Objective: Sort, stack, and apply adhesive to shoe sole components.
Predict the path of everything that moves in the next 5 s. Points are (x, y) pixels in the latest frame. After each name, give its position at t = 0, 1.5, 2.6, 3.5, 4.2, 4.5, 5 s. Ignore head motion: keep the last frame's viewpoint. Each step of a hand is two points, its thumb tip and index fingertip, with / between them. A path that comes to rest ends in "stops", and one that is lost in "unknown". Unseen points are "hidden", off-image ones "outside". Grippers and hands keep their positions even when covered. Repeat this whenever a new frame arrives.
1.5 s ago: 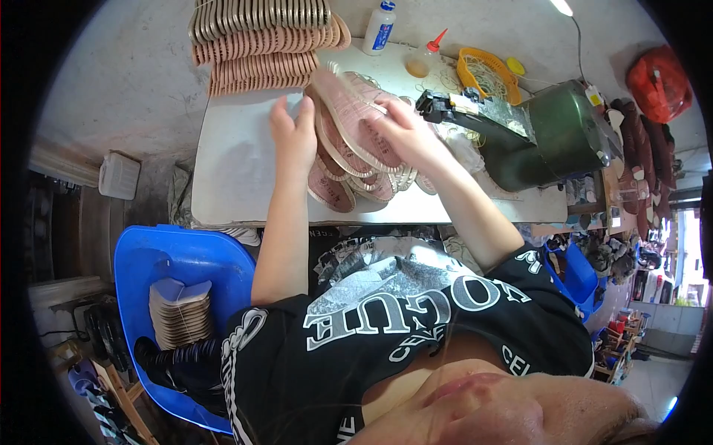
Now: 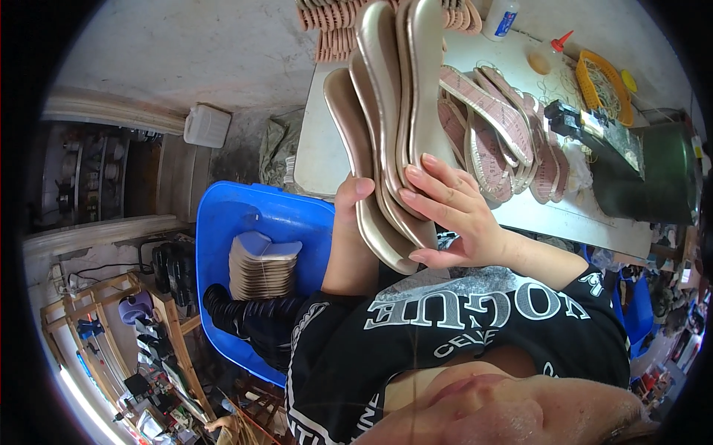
stack of gold-edged insoles: (388, 133) (412, 151) (404, 165) (405, 167) (382, 169) (388, 171) (395, 170)
left hand: (361, 188)/(387, 120) (391, 138)/(387, 139) (418, 138)/(372, 119) (414, 149)/(387, 116) (384, 156)/(363, 125) (384, 163)/(353, 124) (407, 148)/(355, 131)
right hand: (417, 250)/(405, 194) (420, 203)/(431, 151) (483, 151)/(498, 123) (463, 175)/(469, 138) (461, 206)/(462, 161) (440, 217)/(446, 157) (406, 202)/(421, 151)

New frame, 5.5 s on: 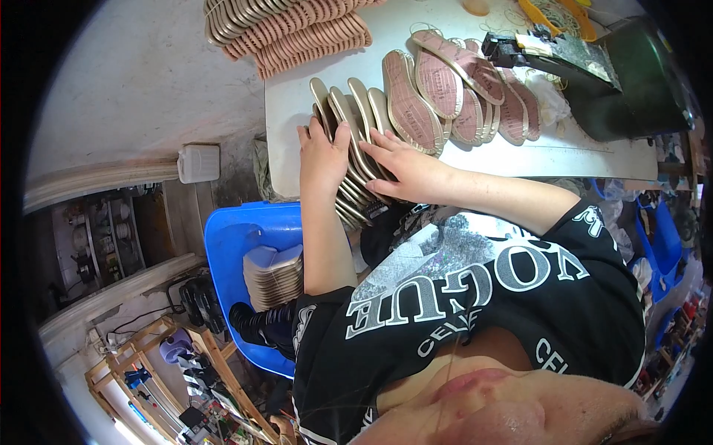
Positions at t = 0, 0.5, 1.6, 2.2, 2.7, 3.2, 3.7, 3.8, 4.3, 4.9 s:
stack of gold-edged insoles: (354, 156) (359, 157) (366, 145) (360, 147) (363, 147) (365, 144) (367, 138) (370, 140) stops
left hand: (343, 125)/(311, 121) (354, 132)/(315, 121) (371, 117)/(301, 94) (375, 119)/(311, 89) (373, 117)/(312, 89) (374, 115)/(312, 89) (400, 95)/(394, 74) (410, 111)/(406, 105) (410, 111)/(398, 93) (411, 108)/(400, 87)
right hand: (371, 190)/(367, 141) (392, 172)/(375, 131) (437, 94)/(449, 63) (429, 79)/(435, 56) (409, 96)/(420, 66) (389, 117)/(392, 84) (391, 154)/(390, 135) (411, 143)/(414, 140) (434, 122)/(450, 90) (441, 130)/(458, 72)

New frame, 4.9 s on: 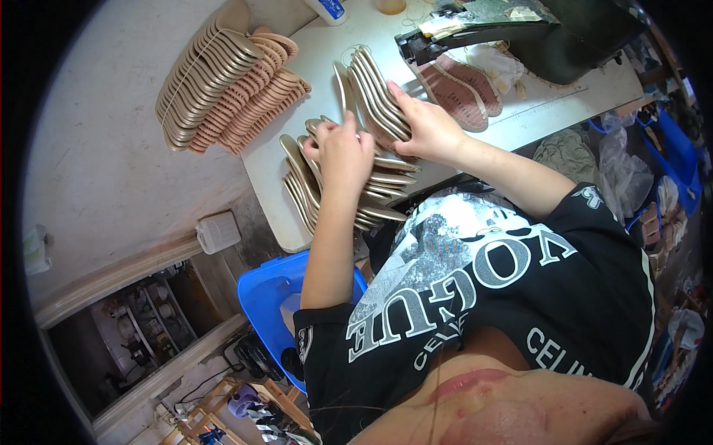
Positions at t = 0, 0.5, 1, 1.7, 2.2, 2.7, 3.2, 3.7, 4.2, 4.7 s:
stack of gold-edged insoles: (345, 180) (355, 167) (360, 168) (363, 169) (371, 170) (348, 164) (366, 177) (370, 152) (380, 157) (346, 146)
left hand: (365, 135)/(350, 117) (406, 136)/(396, 124) (408, 138)/(392, 117) (321, 190)/(302, 185) (337, 206)/(308, 187) (326, 233)/(251, 197) (346, 218)/(279, 196) (319, 185)/(305, 173) (327, 190)/(305, 181) (328, 227)/(263, 201)
right hand: (400, 143)/(393, 82) (414, 164)/(404, 134) (426, 120)/(425, 100) (380, 153)/(397, 125) (385, 142)/(386, 140) (388, 162)/(368, 100) (394, 173)/(380, 129) (390, 130)/(419, 126) (401, 131)/(421, 122) (406, 148)/(396, 82)

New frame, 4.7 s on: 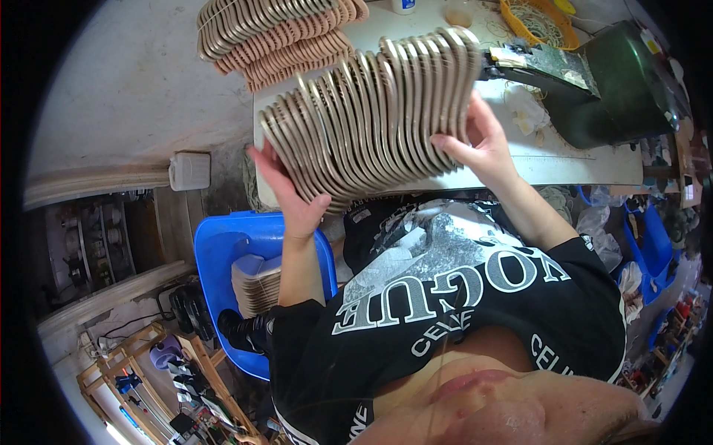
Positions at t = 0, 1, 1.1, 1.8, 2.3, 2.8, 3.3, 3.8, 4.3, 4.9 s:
stack of gold-edged insoles: (370, 122) (369, 133) (370, 135) (398, 172) stops
rubber band: (406, 50) (406, 50) (406, 50) (406, 50) (386, 67) (388, 74) (380, 85) (370, 85) (374, 89) (370, 103)
left hand: (332, 191)/(270, 143) (352, 106)/(324, 91) (352, 104)/(324, 89) (413, 138)/(384, 111) (415, 139)/(384, 110) (369, 97)/(369, 88) (372, 104)/(366, 94) (364, 98)/(362, 94) (366, 84)/(361, 88) (369, 84)/(375, 79)
right hand: (436, 143)/(448, 84) (401, 138)/(401, 168) (396, 145)/(392, 175) (392, 68)/(392, 61) (395, 62)/(393, 56) (388, 63)/(382, 56) (384, 79)/(388, 75) (380, 55)/(402, 31) (379, 76)/(388, 67) (379, 96)/(371, 80)

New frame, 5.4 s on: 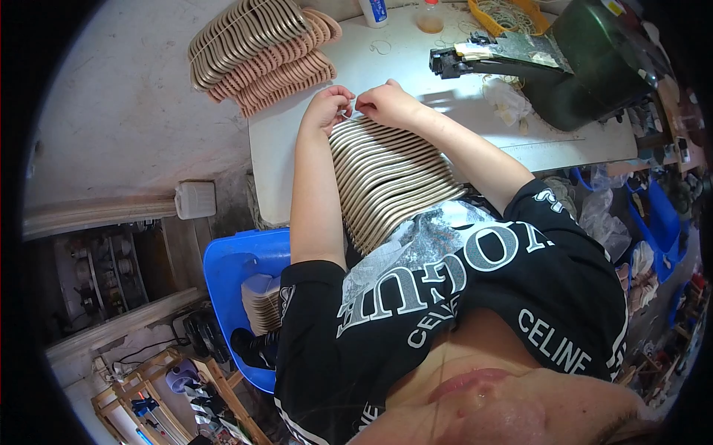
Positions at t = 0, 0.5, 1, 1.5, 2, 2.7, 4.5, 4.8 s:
stack of gold-edged insoles: (390, 178) (390, 178) (375, 184) (364, 194) (351, 178) (324, 165) (392, 163) (389, 143)
rubber band: (351, 109) (373, 103) (376, 131) (389, 170) (353, 168) (320, 138) (386, 176) (381, 163)
left hand: (348, 102)/(352, 95) (349, 112)/(358, 107) (340, 135)/(350, 139) (323, 157)/(335, 156) (304, 153)/(315, 149) (261, 151)/(272, 143) (330, 125)/(341, 120) (328, 98)/(320, 89)
right hand: (363, 112)/(358, 107) (398, 101)/(394, 98) (426, 129)/(407, 121) (452, 188)/(442, 183) (406, 187)/(406, 182) (384, 175)/(366, 131) (428, 174)/(420, 133) (465, 187)/(454, 117)

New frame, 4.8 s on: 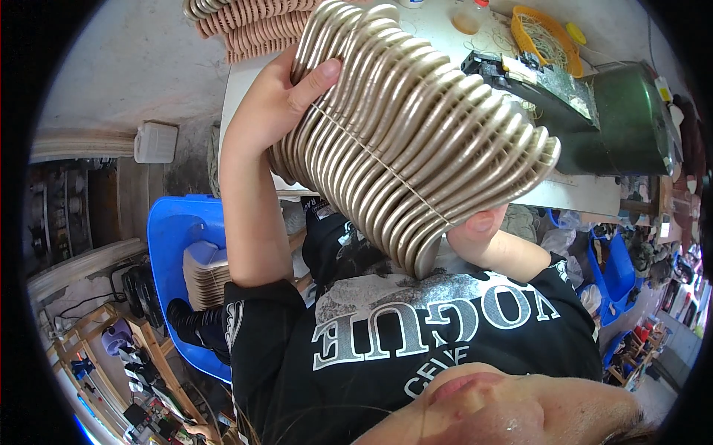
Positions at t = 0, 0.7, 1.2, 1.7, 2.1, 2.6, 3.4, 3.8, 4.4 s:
stack of gold-edged insoles: (396, 139) (403, 145) (401, 121) (387, 136) (361, 149) stops
rubber band: (381, 161) (388, 177) (386, 151) (381, 167) (356, 133) (358, 128) (359, 130) (355, 129) (354, 126)
left hand: (340, 64)/(329, 50) (348, 81)/(326, 49) (339, 79)/(319, 46) (333, 115)/(304, 93) (315, 128)/(290, 160) (319, 134)/(282, 108) (315, 151)/(288, 114) (309, 150)/(301, 114) (310, 170)/(281, 134)
right hand: (477, 221)/(479, 133) (481, 186)/(458, 122) (496, 171)/(460, 116) (489, 150)/(444, 111) (407, 91)/(406, 87) (344, 191)/(340, 172) (343, 203)/(329, 185) (347, 196)/(335, 185) (334, 203)/(340, 191)

